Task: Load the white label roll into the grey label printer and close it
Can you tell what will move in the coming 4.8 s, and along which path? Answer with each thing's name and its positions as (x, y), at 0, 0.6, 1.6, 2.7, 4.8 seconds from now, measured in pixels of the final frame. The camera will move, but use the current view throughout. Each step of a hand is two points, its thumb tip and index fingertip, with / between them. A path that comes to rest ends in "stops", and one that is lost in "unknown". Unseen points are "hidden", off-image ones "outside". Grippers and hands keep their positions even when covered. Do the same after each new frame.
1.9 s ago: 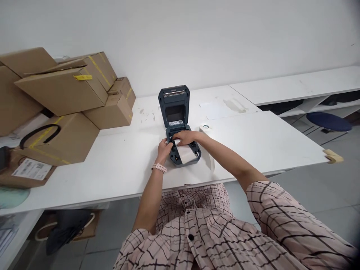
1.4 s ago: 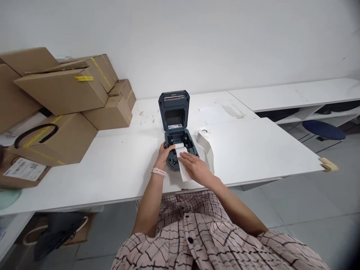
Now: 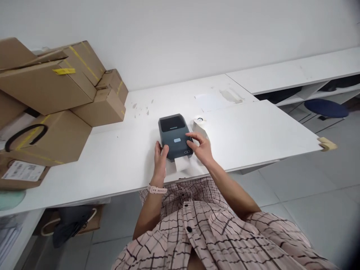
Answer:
grey label printer: (175, 137) (176, 136) (174, 136) (173, 130) (173, 130)
large white label roll: (200, 124) (200, 124) (200, 124) (200, 124) (193, 111)
left hand: (166, 145)/(159, 140) (174, 148)/(166, 142) (160, 157)/(162, 154) (165, 139)/(158, 128) (163, 139)/(154, 128)
right hand: (188, 138)/(187, 132) (188, 141)/(191, 131) (176, 151)/(173, 142) (175, 132)/(172, 132) (189, 115)/(183, 107)

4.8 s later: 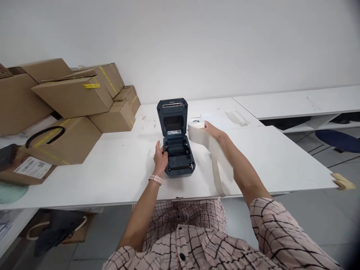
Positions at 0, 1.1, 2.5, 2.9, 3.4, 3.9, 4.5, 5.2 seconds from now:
grey label printer: (177, 145) (176, 145) (177, 150) (178, 151) (178, 153) (178, 152) (178, 152) (178, 147)
large white label roll: (197, 130) (174, 149) hidden hidden hidden hidden hidden (177, 146)
left hand: (166, 153)/(159, 141) (165, 151)/(157, 141) (160, 159)/(156, 153) (173, 161)/(168, 152) (177, 178)/(169, 174) (182, 185)/(177, 196) (167, 166)/(163, 156) (164, 146)/(161, 139)
right hand: (193, 134)/(188, 125) (175, 175)/(171, 163) (189, 150)/(188, 144) (188, 158)/(194, 149) (188, 159)/(193, 148) (187, 161)/(188, 148) (187, 171)/(193, 156) (186, 137)/(191, 120)

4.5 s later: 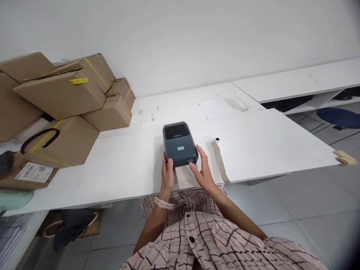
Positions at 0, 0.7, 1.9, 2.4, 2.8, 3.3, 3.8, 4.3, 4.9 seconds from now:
grey label printer: (179, 143) (179, 138) (177, 135) stops
small white label roll: (217, 142) (217, 142) (217, 142) (217, 142) (218, 138) (176, 143) stops
large white label roll: hidden (177, 137) (199, 127) (201, 132) stops
left hand: (170, 158)/(164, 149) (164, 138)/(160, 132) (166, 146)/(166, 142) (166, 145)/(166, 141) (166, 145)/(166, 141) (167, 145)/(167, 141) (170, 144)/(167, 140) (172, 144)/(167, 139) (173, 144)/(168, 139)
right hand: (190, 162)/(195, 145) (186, 126)/(190, 108) (201, 132)/(190, 108) (205, 136)/(199, 119) (219, 145)/(212, 142) (176, 146)/(172, 141) (185, 161)/(177, 158) (187, 161)/(179, 160) (188, 163)/(179, 160)

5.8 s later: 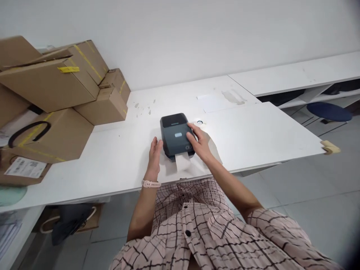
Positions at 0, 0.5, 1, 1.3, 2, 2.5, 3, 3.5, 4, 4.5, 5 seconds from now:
grey label printer: (177, 137) (177, 136) (177, 136) (178, 136) (178, 132) (175, 129) stops
small white label roll: (176, 138) (176, 138) (176, 138) (176, 138) (176, 138) (176, 138) (174, 138) (260, 139) (216, 129) stops
left hand: (160, 141)/(157, 137) (171, 140)/(168, 136) (180, 162)/(180, 171) (186, 163)/(184, 173) (159, 141)/(156, 137) (170, 137)/(164, 131) (166, 138)/(155, 128) (165, 138)/(155, 129) (165, 138)/(154, 129) (166, 137)/(155, 129) (164, 138)/(156, 131)
right hand: (189, 131)/(188, 121) (187, 140)/(193, 130) (187, 140)/(192, 131) (185, 144)/(184, 131) (194, 137)/(196, 120) (180, 103)/(187, 85) (177, 140)/(173, 140) (259, 145)/(251, 139) (215, 134)/(212, 129) (206, 127)/(197, 114) (201, 132)/(196, 123)

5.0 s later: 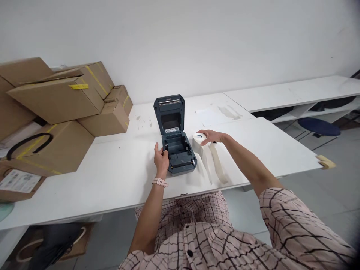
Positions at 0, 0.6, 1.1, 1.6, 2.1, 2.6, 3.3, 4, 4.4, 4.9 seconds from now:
grey label printer: (175, 142) (176, 141) (176, 141) (174, 140) (176, 141) (181, 143) (178, 149) stops
large white label roll: (199, 140) (176, 144) stops
left hand: (165, 151)/(157, 144) (165, 151)/(158, 143) (165, 151)/(159, 143) (165, 151)/(161, 144) (175, 161)/(165, 154) (165, 164)/(161, 159) (174, 161)/(168, 155) (186, 178)/(183, 186) (165, 171)/(162, 165) (166, 162)/(163, 154)
right hand: (202, 146)/(196, 137) (174, 154)/(169, 144) (176, 158)/(169, 149) (178, 175)/(172, 161) (191, 137)/(185, 127) (193, 111)/(181, 111) (190, 157)/(193, 145) (191, 157)/(194, 145) (182, 163)/(175, 154) (196, 161)/(197, 147)

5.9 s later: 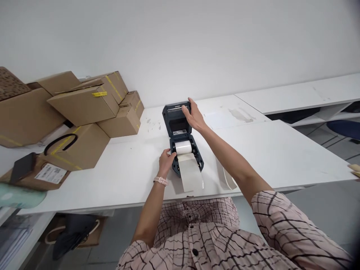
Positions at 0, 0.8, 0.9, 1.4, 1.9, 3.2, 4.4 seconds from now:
small white label roll: (223, 147) (223, 147) (223, 147) (223, 147) (223, 148) (183, 153) (184, 153)
large white label roll: (183, 148) (183, 147) (189, 142) (209, 135) (209, 137) stops
left hand: (175, 152)/(171, 150) (173, 154)/(173, 151) (173, 154)/(173, 151) (173, 154)/(173, 151) (173, 154)/(174, 151) (179, 151)/(175, 149) (173, 169)/(172, 162)
right hand: (182, 106)/(187, 97) (186, 155)/(173, 138) (194, 151)/(180, 134) (209, 139)/(207, 128) (225, 154)/(220, 150) (195, 166)/(183, 164) (189, 97)/(183, 98)

